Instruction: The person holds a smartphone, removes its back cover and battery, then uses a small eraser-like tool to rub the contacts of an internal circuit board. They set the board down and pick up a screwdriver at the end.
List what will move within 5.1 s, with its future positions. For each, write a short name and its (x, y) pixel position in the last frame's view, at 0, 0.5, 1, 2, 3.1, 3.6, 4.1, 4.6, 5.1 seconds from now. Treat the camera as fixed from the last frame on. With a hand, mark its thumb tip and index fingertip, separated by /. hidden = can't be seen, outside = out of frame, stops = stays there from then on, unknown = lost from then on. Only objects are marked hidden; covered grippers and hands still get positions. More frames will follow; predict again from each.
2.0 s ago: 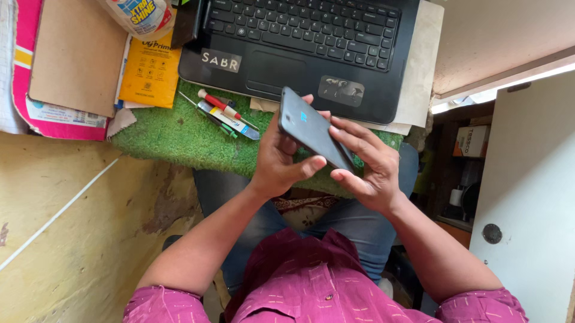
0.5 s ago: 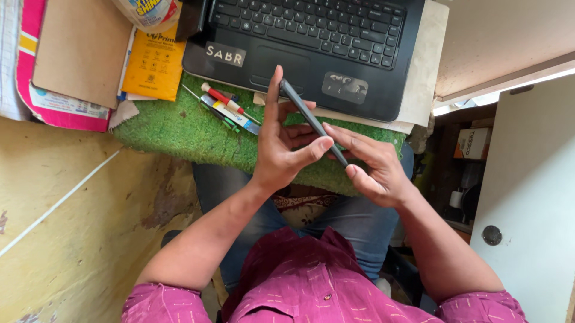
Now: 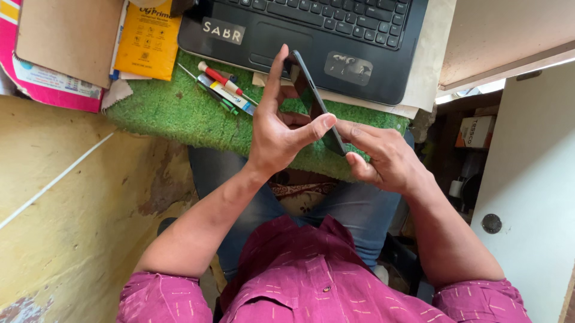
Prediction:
black smartphone body: (316, 102) (311, 103) (310, 103) (307, 106) (310, 109) (317, 116) (330, 112) (343, 109) (345, 115)
dark grey phone back cover: (320, 101) (316, 102) (313, 102) (309, 105) (312, 108) (321, 114) (335, 115) (348, 116) (361, 117)
left hand: (328, 117)/(281, 48) (327, 121)/(272, 48) (333, 135)/(263, 50) (319, 134)/(267, 57) (333, 142)/(271, 60) (340, 147)/(282, 58) (334, 160)/(326, 55) (340, 162)/(345, 57) (337, 160)/(345, 49)
right hand: (348, 156)/(334, 122) (351, 156)/(334, 121) (350, 154)/(336, 119) (344, 159)/(329, 116) (342, 151)/(329, 116) (346, 160)/(328, 112) (349, 121)/(341, 66) (377, 91)/(360, 74) (383, 84)/(365, 52)

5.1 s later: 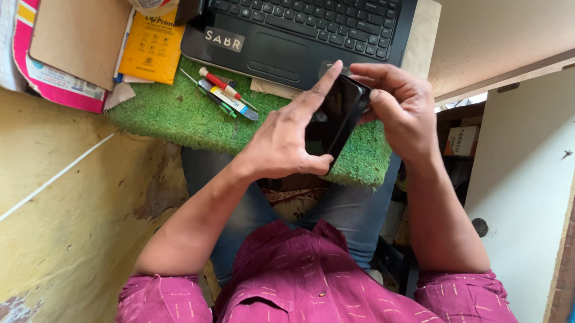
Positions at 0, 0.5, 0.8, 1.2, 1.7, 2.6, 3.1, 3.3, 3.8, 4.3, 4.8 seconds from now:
black smartphone body: (338, 119) (309, 118) (300, 116) (293, 110) (280, 111) (279, 104) (289, 107) (291, 107) (289, 104) (296, 105) (296, 106)
dark grey phone back cover: (352, 121) (344, 114) (356, 100) (361, 88) (349, 75) stops
left hand: (331, 162)/(337, 58) (308, 145)/(306, 69) (302, 138)/(314, 92) (299, 125)/(305, 91) (231, 100)/(284, 79) (308, 146)/(259, 82) (313, 150)/(252, 76) (314, 145)/(255, 75) (318, 145)/(250, 76) (323, 150)/(254, 75) (325, 153)/(256, 72)
right hand: (373, 92)/(356, 62) (350, 120)/(377, 50) (365, 105)/(372, 83) (353, 112)/(350, 108) (338, 101)/(343, 83) (321, 158)/(321, 109) (330, 156)/(318, 123) (328, 154)/(316, 125) (327, 150)/(320, 132) (335, 148)/(326, 130) (331, 149)/(331, 136)

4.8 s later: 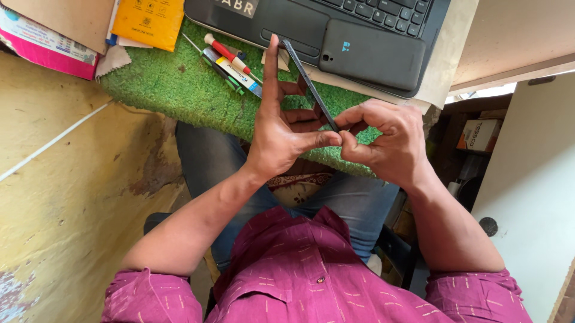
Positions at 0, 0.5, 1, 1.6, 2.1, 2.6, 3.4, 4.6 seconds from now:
black smartphone body: (311, 86) (316, 89) (319, 93) (242, 41) (212, 35) (269, 78) (279, 89) (282, 92)
flat metal pry tool with white, yellow and blue label: (234, 74) (234, 74) (234, 74) hidden hidden (333, 125) (342, 114) (343, 120)
left hand: (338, 141)/(268, 44) (339, 144)/(276, 43) (342, 148)/(283, 41) (276, 79)/(186, 4) (254, 66)/(185, 2) (282, 88)/(248, 44) (300, 100)/(261, 66) (314, 115)/(267, 75)
right hand: (344, 136)/(346, 122) (340, 142)/(344, 129) (346, 143)/(355, 132) (320, 104)/(317, 93) (270, 97)/(272, 86) (333, 126)/(320, 101) (342, 118)/(345, 110) (341, 127)/(337, 118)

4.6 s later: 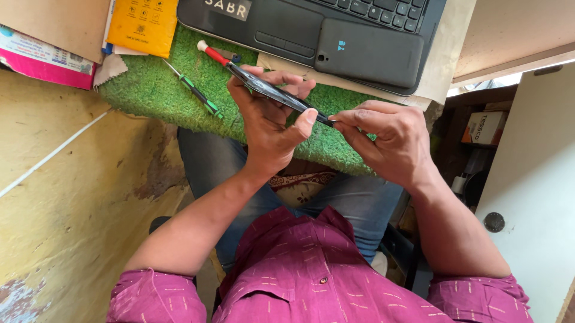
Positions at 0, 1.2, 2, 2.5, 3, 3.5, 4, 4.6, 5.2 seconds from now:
black smartphone body: (279, 94) (279, 88) (277, 92) (281, 84) (324, 78) (316, 114) (324, 125) (321, 124) (314, 116)
flat metal pry tool with white, yellow and blue label: (340, 122) hidden (328, 123) (344, 113) (361, 102) (359, 109) hidden hidden hidden
left hand: (312, 116)/(263, 77) (320, 122)/(265, 69) (327, 134)/(264, 69) (330, 131)/(254, 59) (310, 131)/(310, 65) (291, 136)/(309, 99) (303, 135)/(322, 117) (307, 135)/(327, 114) (306, 119)/(319, 106)
right hand: (340, 127)/(335, 118) (334, 119)/(330, 104) (327, 127)/(330, 120) (327, 123)/(330, 116) (352, 100)/(358, 93) (365, 106)/(365, 108) (357, 124)/(350, 123) (356, 124)/(345, 119) (352, 119)/(356, 116)

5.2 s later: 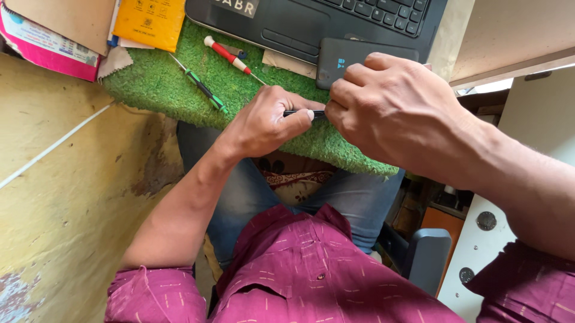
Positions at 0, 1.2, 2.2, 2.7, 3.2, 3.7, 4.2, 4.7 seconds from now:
black smartphone body: (316, 114) (329, 119) (330, 105) (306, 89) (344, 84) (293, 99) (293, 118) (290, 122)
black plastic phone mid-frame: hidden hidden (337, 122) (311, 97) (369, 87) (377, 50) (338, 49) (340, 54)
left hand: (309, 116)/(321, 104) (313, 126)/(327, 111) (316, 107)/(319, 107) (270, 75)/(301, 92) (322, 123)/(334, 90) (276, 120)/(289, 84) (274, 133)/(277, 108) (304, 149)/(290, 120)
right hand: (354, 117)/(358, 114) (375, 121)/(370, 112) (404, 99)/(392, 90) (357, 133)/(359, 125) (336, 108)/(380, 55) (389, 48)/(379, 41) (365, 52)/(378, 16) (329, 160)/(366, 81)

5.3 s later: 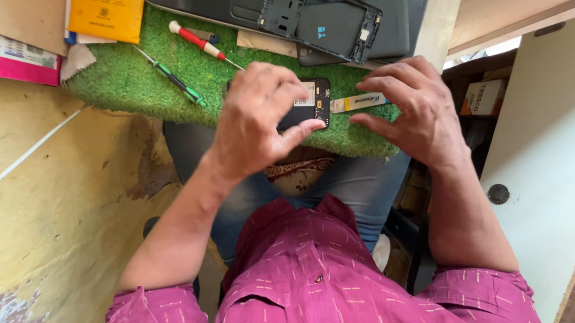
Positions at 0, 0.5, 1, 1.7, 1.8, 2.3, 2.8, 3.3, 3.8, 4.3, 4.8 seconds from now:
black smartphone body: (292, 106) (295, 105) (304, 110) (302, 110) (301, 111) (299, 113) (298, 108) stops
black plastic phone mid-frame: (320, 24) (320, 24) (320, 24) (320, 24) (320, 24) (344, 18) (352, 13) stops
flat metal pry tool with white, yellow and blue label: (362, 102) (364, 96) (388, 96) (381, 84) (379, 85) (341, 93) (386, 73) (372, 94) (369, 96) (370, 100) (368, 101)
left hand: (319, 128)/(303, 96) (310, 142)/(300, 79) (317, 145)/(308, 84) (315, 145)/(310, 84) (314, 145)/(311, 83) (313, 142)/(312, 83) (313, 141)/(308, 81) (316, 138)/(307, 79) (318, 139)/(308, 79) (317, 141)/(310, 79) (320, 139)/(329, 89)
right hand: (354, 116)/(362, 81) (366, 111)/(372, 93) (385, 109)/(397, 95) (369, 95)/(384, 82) (367, 96)/(383, 79) (337, 111)/(341, 90) (380, 87)/(384, 61) (364, 106)/(364, 82) (358, 108)/(358, 84) (354, 113)/(359, 90) (354, 115)/(357, 91)

